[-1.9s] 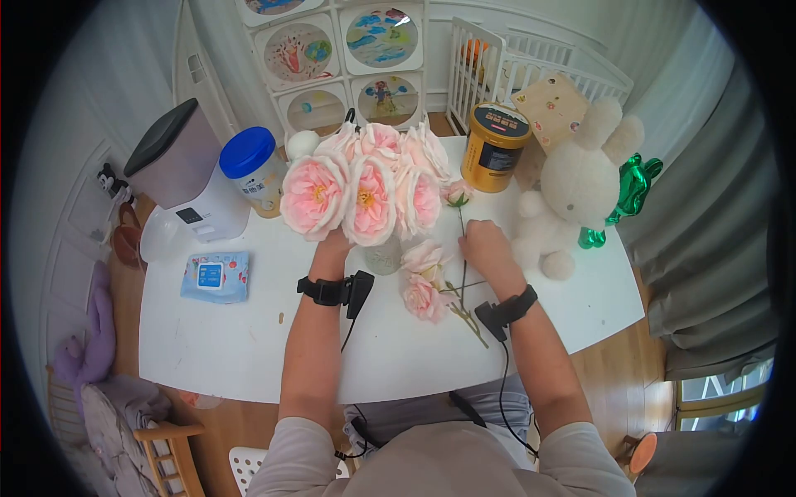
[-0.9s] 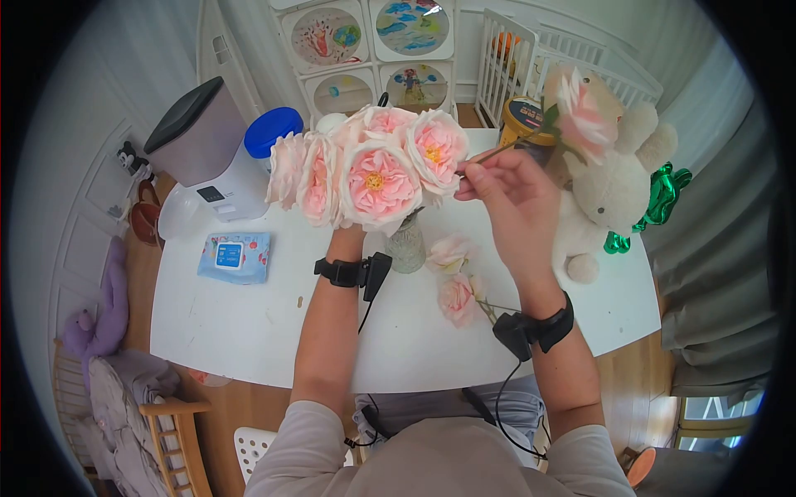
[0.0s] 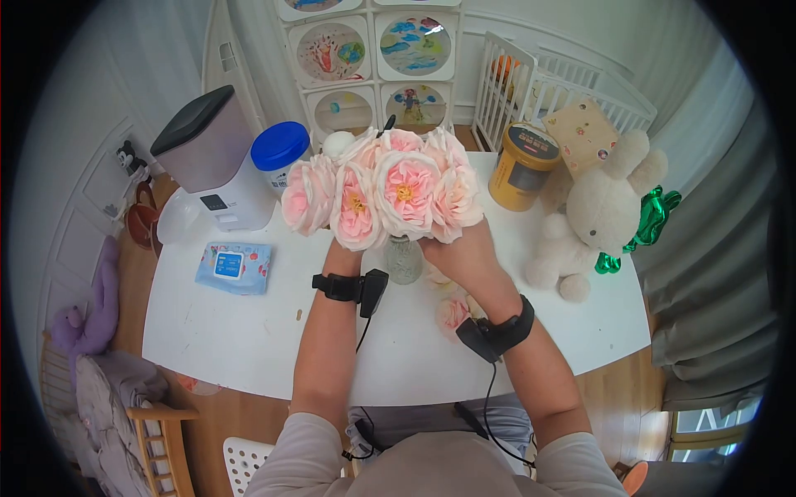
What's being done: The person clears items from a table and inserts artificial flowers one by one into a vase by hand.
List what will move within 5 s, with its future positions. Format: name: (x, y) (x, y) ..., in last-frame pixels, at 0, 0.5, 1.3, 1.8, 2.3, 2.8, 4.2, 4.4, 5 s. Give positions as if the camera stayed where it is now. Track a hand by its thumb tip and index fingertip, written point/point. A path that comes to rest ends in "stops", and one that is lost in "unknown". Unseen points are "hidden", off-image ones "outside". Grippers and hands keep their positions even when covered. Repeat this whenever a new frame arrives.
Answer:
bouquet of pink artificial roses: (373, 189) (396, 182) hidden hidden hidden hidden (388, 183) (387, 184) (386, 191)
pink artificial rose with stem: (458, 199) (484, 193) hidden hidden hidden hidden hidden hidden hidden
pink artificial rose with stem: (453, 314) (453, 314) (444, 292) (506, 211) (451, 179) hidden hidden hidden hidden
pale pink artificial rose with stem: (437, 277) (437, 277) (437, 277) (437, 277) (437, 277) (437, 277) (437, 277) (456, 260) (512, 186)
left hand: (332, 185)/(350, 166) (409, 218)/(404, 178) unknown
right hand: (422, 234)/(414, 198) (432, 235)/(427, 209) (473, 296)/(468, 285) (483, 227)/(479, 224) (422, 202)/(421, 189) (469, 238)/(468, 228) (472, 271)/(479, 266) (463, 287)/(473, 281) (470, 220)/(469, 225)

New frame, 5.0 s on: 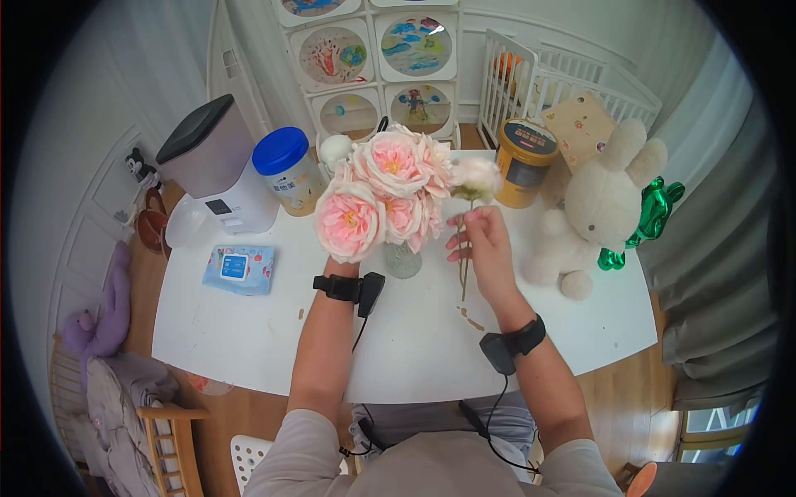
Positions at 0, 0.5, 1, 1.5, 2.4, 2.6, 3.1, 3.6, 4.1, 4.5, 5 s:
bouquet of pink artificial roses: (383, 191) (386, 199) (389, 194) (371, 191) hidden hidden (387, 201) (382, 196) (377, 190) (406, 179) (379, 194)
pale pink artificial rose with stem: (475, 179) (432, 109) (463, 112) (509, 149) (473, 133) (437, 145) (455, 167) hidden hidden hidden hidden
left hand: (388, 216)/(369, 181) (392, 219)/(371, 181) (419, 209)/(396, 179) (391, 225)/(388, 196) unknown
right hand: (463, 217)/(463, 222) (407, 161)/(418, 147) (421, 154)/(430, 154) (495, 170)/(467, 174) (442, 172)/(434, 167) (427, 191)/(417, 183) (420, 225)/(429, 190) (458, 234)/(457, 224) (388, 203)/(380, 146) (352, 225)/(332, 192) (383, 201)/(381, 158)

